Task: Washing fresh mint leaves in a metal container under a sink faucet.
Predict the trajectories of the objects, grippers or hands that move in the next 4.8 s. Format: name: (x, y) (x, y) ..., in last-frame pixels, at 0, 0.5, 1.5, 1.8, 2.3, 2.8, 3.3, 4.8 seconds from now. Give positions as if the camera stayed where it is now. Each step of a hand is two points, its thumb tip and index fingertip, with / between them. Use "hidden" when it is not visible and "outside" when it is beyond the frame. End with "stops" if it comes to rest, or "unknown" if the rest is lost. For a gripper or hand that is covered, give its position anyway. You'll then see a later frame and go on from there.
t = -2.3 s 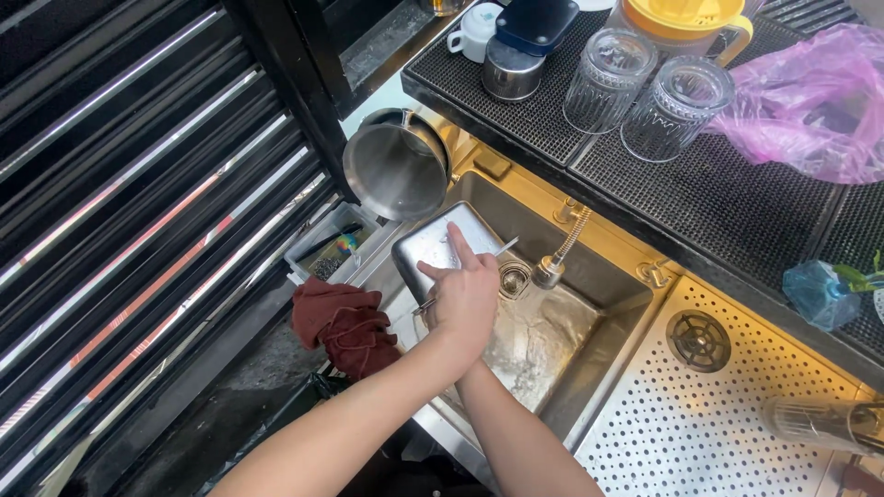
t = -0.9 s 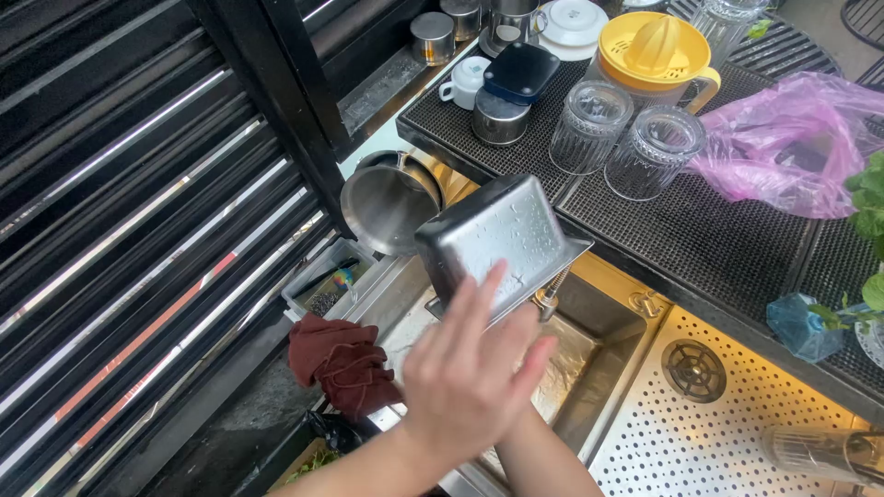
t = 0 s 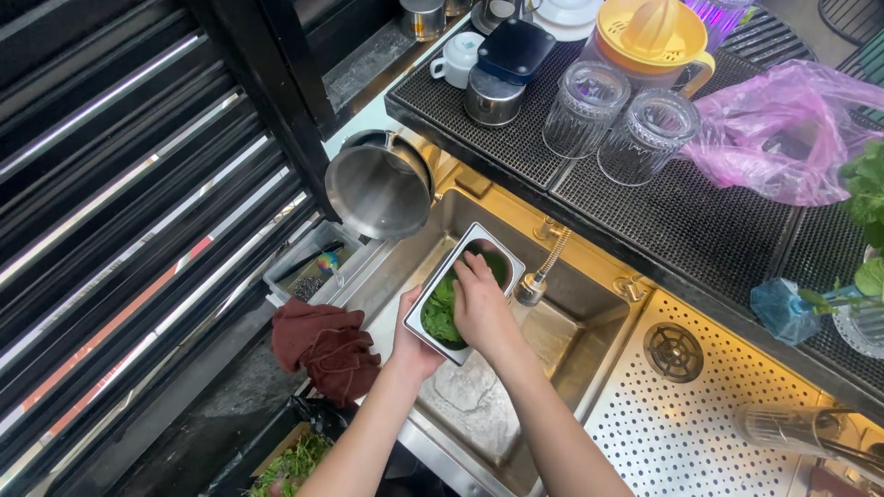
rectangular metal container: (464, 293) (467, 314) (463, 329) (456, 324) (447, 322) (457, 322) (463, 328) (452, 326)
bunch of mint leaves: (449, 306) (465, 319) (452, 343) (445, 331) (444, 326) (455, 326) (446, 339) (449, 331)
left hand: (418, 287)/(454, 278) (436, 315)/(467, 294) (425, 331)/(459, 309) (415, 328)/(454, 308) (402, 328)/(442, 308) (404, 336)/(448, 329) (402, 332)/(440, 313) (407, 330)/(444, 313)
right hand: (461, 284)/(457, 258) (512, 262)/(499, 248) (463, 321)/(453, 313) (444, 364)/(444, 343) (449, 354)/(452, 344) (359, 437)/(354, 423) (437, 347)/(430, 327) (487, 308)/(481, 288)

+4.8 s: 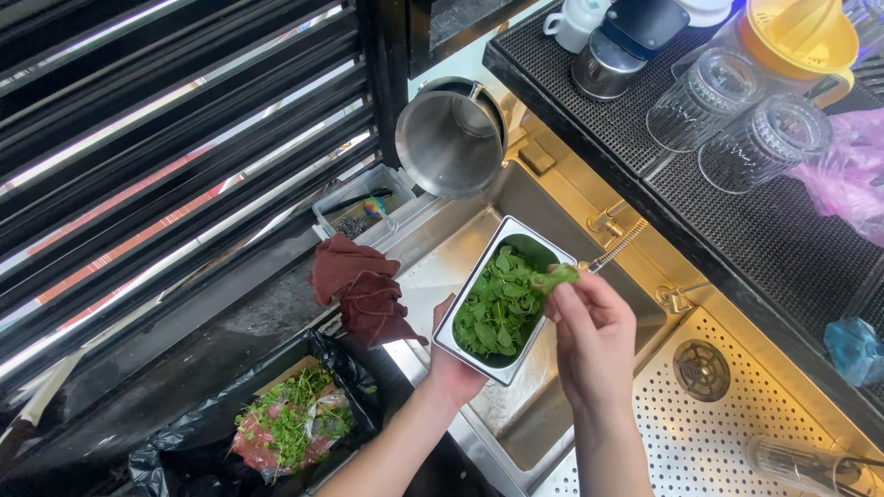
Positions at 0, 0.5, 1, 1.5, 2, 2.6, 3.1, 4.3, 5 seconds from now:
rectangular metal container: (504, 300) (504, 297) (500, 304) (512, 306) (506, 304) (515, 308) (512, 308) (374, 307) (392, 309)
bunch of mint leaves: (500, 304) (499, 300) (493, 303) (499, 312) (516, 300) (512, 304) (502, 312) (377, 303) (394, 303)
single mint leaf: (557, 277) (358, 352) hidden hidden hidden hidden hidden hidden hidden
left hand: (457, 293)/(498, 285) (454, 310)/(473, 314) (444, 299)/(492, 288) (458, 301)/(498, 290) (469, 293)/(507, 287) (459, 300)/(503, 290) (457, 299)/(501, 293) (358, 317)/(381, 302) unknown
right hand: (563, 288)/(560, 267) (385, 377)/(382, 339) (480, 337)/(484, 309) (504, 323)/(509, 270) (533, 301)/(528, 256) (484, 350)/(500, 282) (521, 314)/(514, 271) (486, 336)/(490, 323) (473, 328)/(473, 327)

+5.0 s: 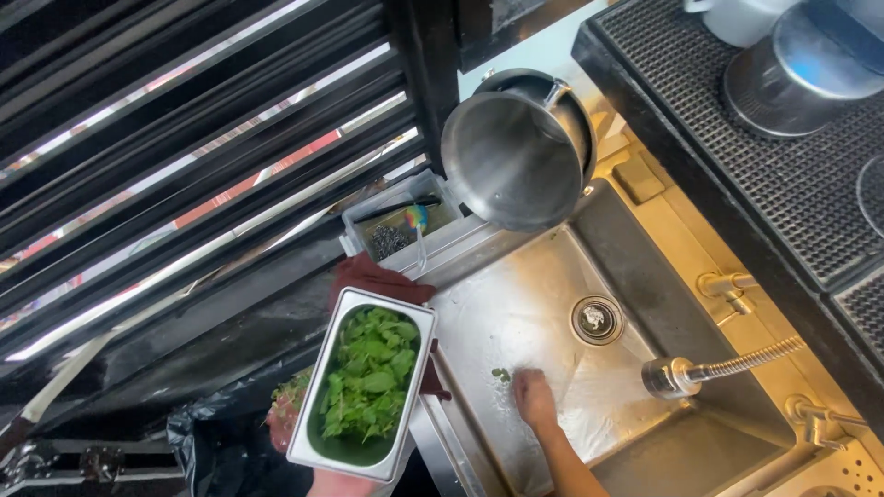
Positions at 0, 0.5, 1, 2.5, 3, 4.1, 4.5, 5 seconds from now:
rectangular metal container: (390, 399) (409, 393) (526, 431) (573, 471) (571, 481) (524, 429) (515, 414) (542, 425)
bunch of mint leaves: (394, 390) (413, 383) (526, 427) outside outside (522, 431) (513, 415) (538, 429)
right hand: (519, 381)/(519, 377) (501, 393)/(500, 387) (544, 479)/(541, 467) outside/(605, 473) outside (692, 430)/(677, 421) (645, 375)/(633, 376) (630, 416)/(595, 396)

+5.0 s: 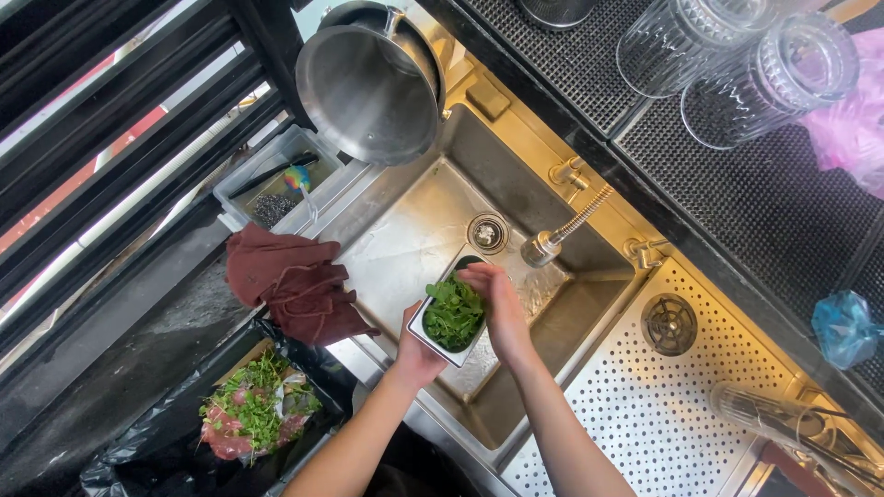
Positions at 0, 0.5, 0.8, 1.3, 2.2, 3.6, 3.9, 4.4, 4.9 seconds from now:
rectangular metal container: (456, 306) (510, 294) (508, 283) (493, 283) (503, 282) (502, 293) (501, 291) (511, 296) (491, 285)
bunch of mint leaves: (453, 311) (497, 298) (498, 285) (487, 281) (499, 283) (490, 289) (497, 285) (497, 289) (485, 283)
left hand: (423, 298)/(454, 291) (473, 284)/(505, 281) (473, 262)/(506, 267) (463, 257)/(486, 274) (470, 258)/(473, 249) (480, 293)/(469, 266) (476, 288)/(468, 265) (483, 304)/(478, 271) (464, 293)/(463, 274)
right hand: (512, 273)/(486, 268) (488, 303)/(506, 269) (515, 260)/(520, 256) (533, 266)/(532, 263) (544, 279)/(534, 273) (496, 289)/(505, 275) (511, 285)/(511, 276) (482, 294)/(504, 278) (497, 283)/(506, 263)

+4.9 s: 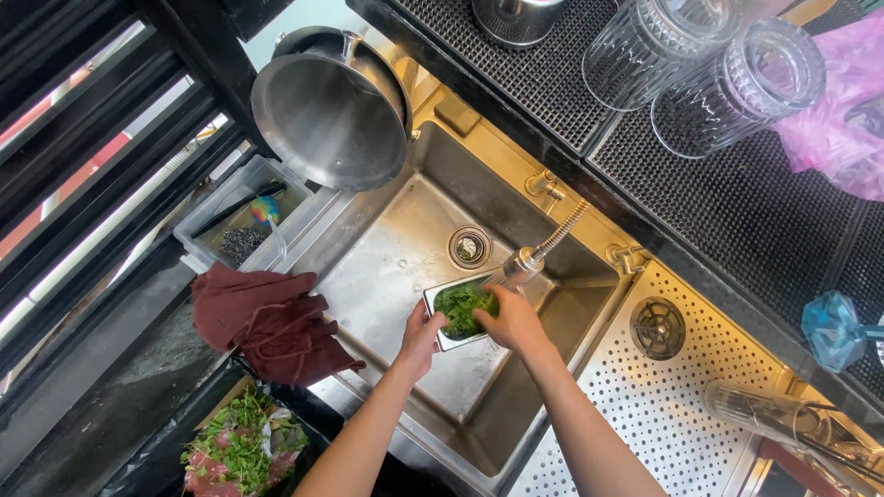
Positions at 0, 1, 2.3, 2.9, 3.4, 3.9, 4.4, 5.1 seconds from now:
rectangular metal container: (472, 308) (486, 319) (463, 318) (444, 322) (386, 345) (422, 363) (598, 471) outside
bunch of mint leaves: (466, 308) (464, 320) (457, 319) (444, 322) (384, 346) (418, 362) (576, 456) outside
left hand: (445, 319)/(443, 297) (453, 329)/(454, 306) (434, 329)/(436, 309) (413, 340)/(414, 319) (348, 376)/(345, 349) (375, 383)/(378, 356) (540, 429)/(547, 424) outside/(629, 482)
right hand: (478, 308)/(486, 285) (486, 322)/(496, 307) (476, 324)/(476, 310) (508, 291)/(498, 288) (554, 195)/(532, 212) (566, 236)/(553, 234) outside/(630, 487) outside

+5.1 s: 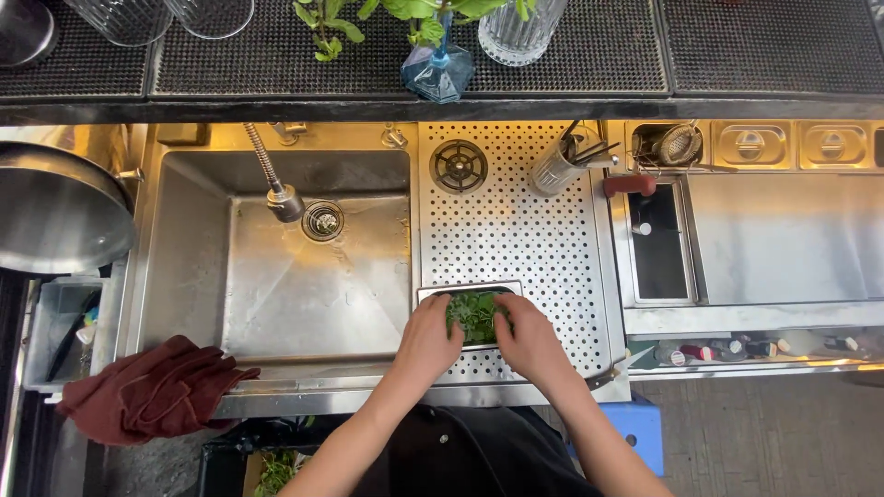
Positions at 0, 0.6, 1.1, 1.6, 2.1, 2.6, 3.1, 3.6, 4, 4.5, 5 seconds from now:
rectangular metal container: (471, 315) (471, 315) (471, 315) (471, 315) (471, 315) (471, 315) (471, 315) (452, 325) (346, 322) (235, 337) (187, 327)
bunch of mint leaves: (475, 316) (477, 317) (481, 314) (482, 312) (475, 314) (477, 309) (478, 317) (458, 324) (362, 317) (256, 330) (222, 314)
left hand: (456, 322)/(448, 292) (458, 317)/(461, 312) (455, 328)/(463, 298) (465, 308)/(471, 304) (464, 322)/(468, 315) (457, 327)/(468, 311) (442, 368)/(413, 287) (437, 355)/(433, 304) (360, 361)/(326, 306) (282, 359)/(218, 306) (242, 354)/(185, 262)
right hand: (499, 316)/(500, 298) (479, 330)/(477, 302) (482, 335)/(486, 290) (492, 322)/(485, 298) (487, 311)/(483, 302) (483, 327)/(482, 315) (511, 338)/(543, 275) (492, 350)/(483, 304) (406, 333)/(381, 295) (275, 362)/(255, 294) (241, 342)/(231, 281)

